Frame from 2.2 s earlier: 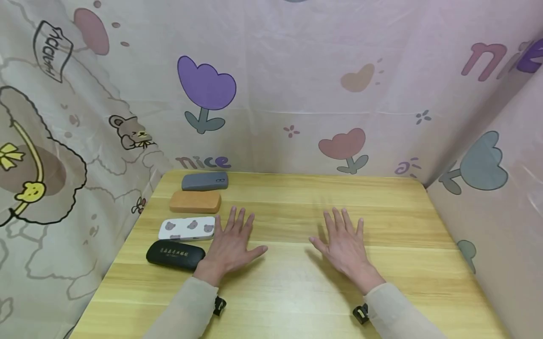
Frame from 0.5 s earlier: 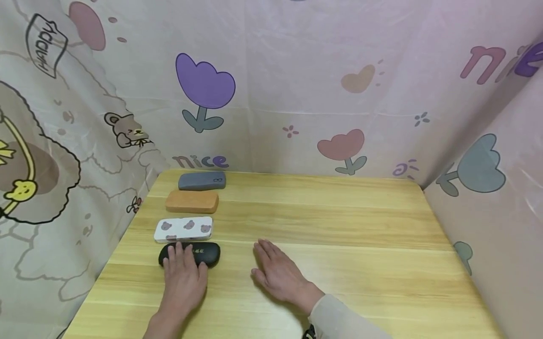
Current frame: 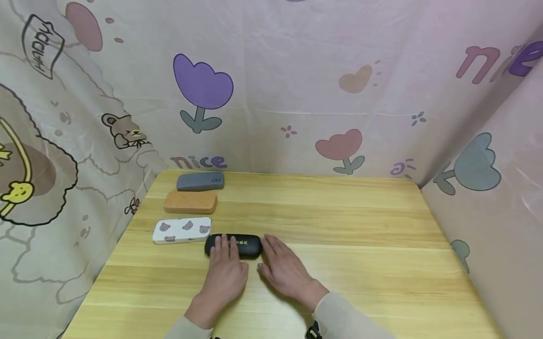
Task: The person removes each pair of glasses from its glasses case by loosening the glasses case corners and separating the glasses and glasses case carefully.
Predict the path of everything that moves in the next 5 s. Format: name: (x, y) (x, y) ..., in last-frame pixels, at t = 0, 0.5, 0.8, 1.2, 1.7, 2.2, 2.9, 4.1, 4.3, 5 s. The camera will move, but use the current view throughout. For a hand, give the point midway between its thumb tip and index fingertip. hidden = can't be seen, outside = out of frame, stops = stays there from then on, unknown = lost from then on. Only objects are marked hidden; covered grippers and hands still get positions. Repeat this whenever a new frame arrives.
black glasses case: (233, 246) (270, 230) (279, 226) (279, 225) (278, 225) (277, 225) (277, 225) (277, 225) (277, 224) (281, 226)
left hand: (231, 252) (268, 238) (274, 233) (262, 228) stops
right hand: (255, 254) (281, 237) (290, 231) (287, 229) stops

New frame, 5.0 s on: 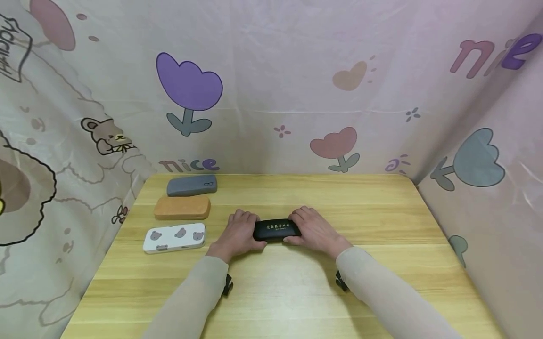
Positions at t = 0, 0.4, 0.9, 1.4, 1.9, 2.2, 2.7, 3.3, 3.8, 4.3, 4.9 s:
right hand: (281, 231) (282, 230) (282, 224) (286, 217) (286, 215) (287, 214) (290, 215) (298, 220) (286, 230) (278, 224) (282, 228)

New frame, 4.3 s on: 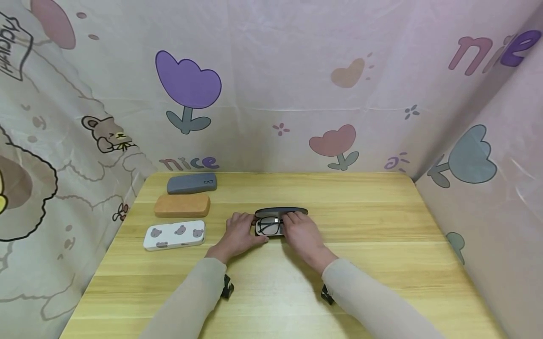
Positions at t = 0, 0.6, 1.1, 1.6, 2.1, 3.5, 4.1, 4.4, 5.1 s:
black-framed glasses: (280, 226) (280, 226) (280, 226) (282, 224) (297, 223) (374, 199) stops
right hand: (277, 222) (281, 225) (282, 224) (281, 224) (297, 226) (379, 201) (379, 196) (377, 195) (303, 209)

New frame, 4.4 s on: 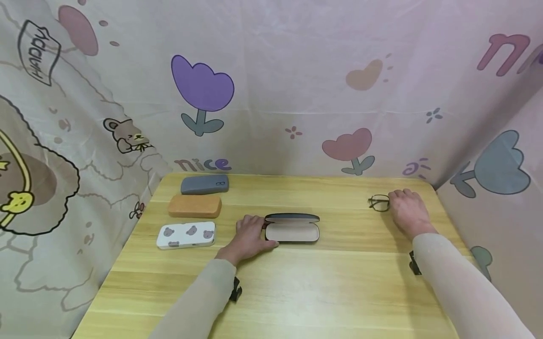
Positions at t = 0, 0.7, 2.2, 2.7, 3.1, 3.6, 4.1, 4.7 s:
right hand: (393, 201) (314, 213) (303, 223) (303, 225) (303, 226) (302, 228) (301, 232) (296, 237)

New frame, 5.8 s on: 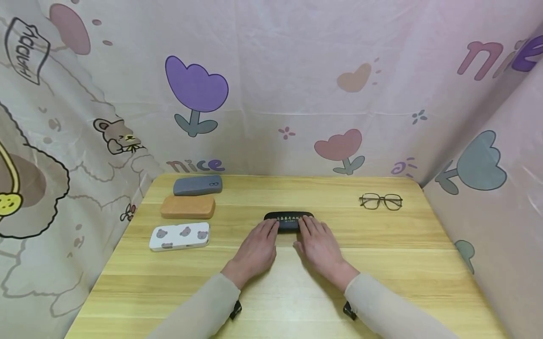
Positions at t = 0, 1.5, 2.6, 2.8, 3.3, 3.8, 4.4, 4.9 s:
black glasses case: (288, 221) (320, 204) (326, 198) stops
white bear-print glasses case: (180, 235) (180, 235) (180, 235) (180, 235) (180, 236) (179, 236) (199, 234) (231, 231)
left hand: (271, 235) (296, 218) (242, 215) (218, 219) (180, 235) (180, 240) (200, 241) (233, 238)
right hand: (293, 234) (313, 213) (320, 204) unknown

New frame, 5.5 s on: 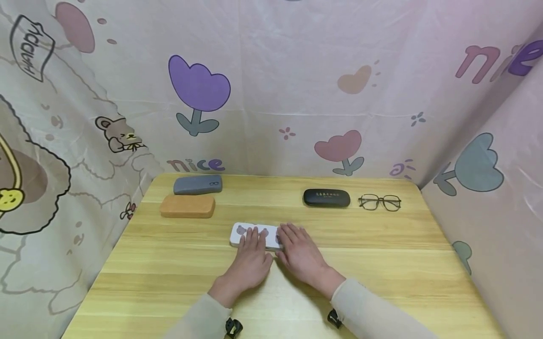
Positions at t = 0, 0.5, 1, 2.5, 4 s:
white bear-print glasses case: (258, 236) (269, 242) (273, 245) stops
left hand: (260, 244) (262, 254) (246, 248) (249, 251) (249, 251)
right hand: (273, 242) (279, 250) stops

